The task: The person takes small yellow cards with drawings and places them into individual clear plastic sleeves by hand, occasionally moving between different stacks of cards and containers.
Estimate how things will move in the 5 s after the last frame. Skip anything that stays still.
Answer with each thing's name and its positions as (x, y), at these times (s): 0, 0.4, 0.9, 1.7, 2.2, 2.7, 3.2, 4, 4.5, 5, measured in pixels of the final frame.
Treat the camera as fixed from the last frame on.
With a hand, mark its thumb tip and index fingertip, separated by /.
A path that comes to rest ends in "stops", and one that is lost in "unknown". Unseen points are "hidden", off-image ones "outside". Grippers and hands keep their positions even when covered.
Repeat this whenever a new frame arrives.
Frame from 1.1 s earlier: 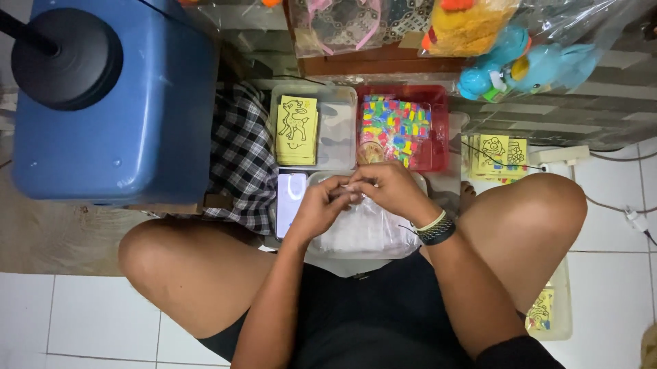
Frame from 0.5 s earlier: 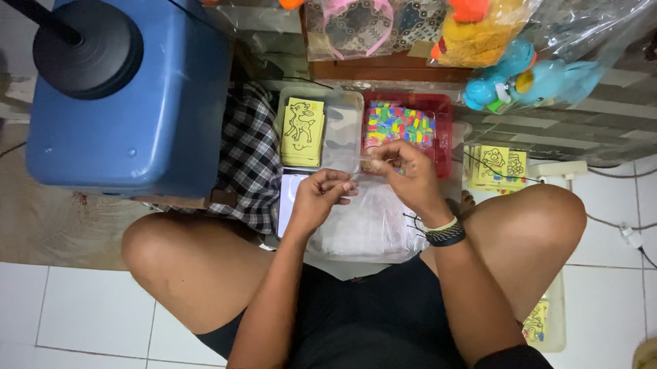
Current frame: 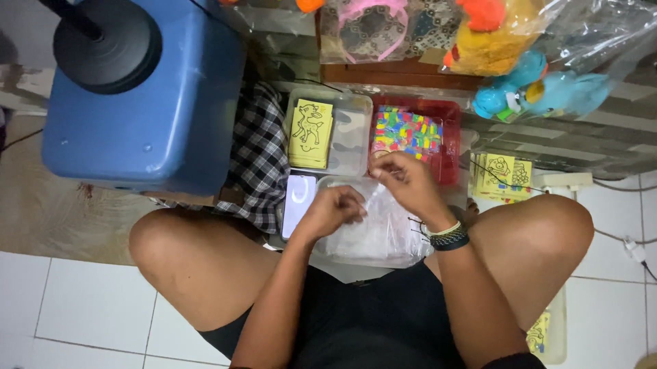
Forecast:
clear plastic sleeve: (372, 200) (374, 220) (361, 205) (360, 213) (340, 189) (331, 173) (327, 171) (348, 178) (356, 182) (361, 179)
yellow card with deer drawing: (311, 131) (311, 131) (308, 122) (335, 127) hidden hidden hidden (358, 115) (347, 134) (356, 141)
yellow card with fish drawing: hidden hidden hidden (319, 133) (321, 150) stops
left hand: (360, 214)/(363, 204) (356, 230)/(360, 218) (345, 218)/(346, 207) (342, 222)/(347, 211) (328, 189)/(329, 175) (316, 169)/(313, 159) (315, 170)/(311, 159) (339, 183)/(337, 172) (348, 191)/(347, 178) (350, 189)/(351, 177)
right hand: (373, 174)/(372, 165) (332, 146)/(336, 136) (313, 143)/(339, 135) (343, 135)/(346, 128) (330, 171)/(334, 163) (332, 179)/(333, 173) (331, 174)/(330, 168) (412, 120)/(414, 105) (387, 130)/(386, 126) (393, 129)/(387, 124)

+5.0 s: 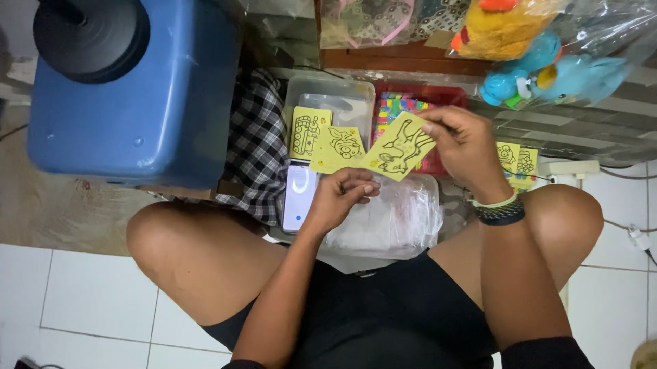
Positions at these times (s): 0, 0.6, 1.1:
yellow card with deer drawing: (400, 147) (382, 174) (377, 183)
right hand: (423, 126)/(416, 121) (393, 161)/(394, 149) (394, 169)/(391, 160)

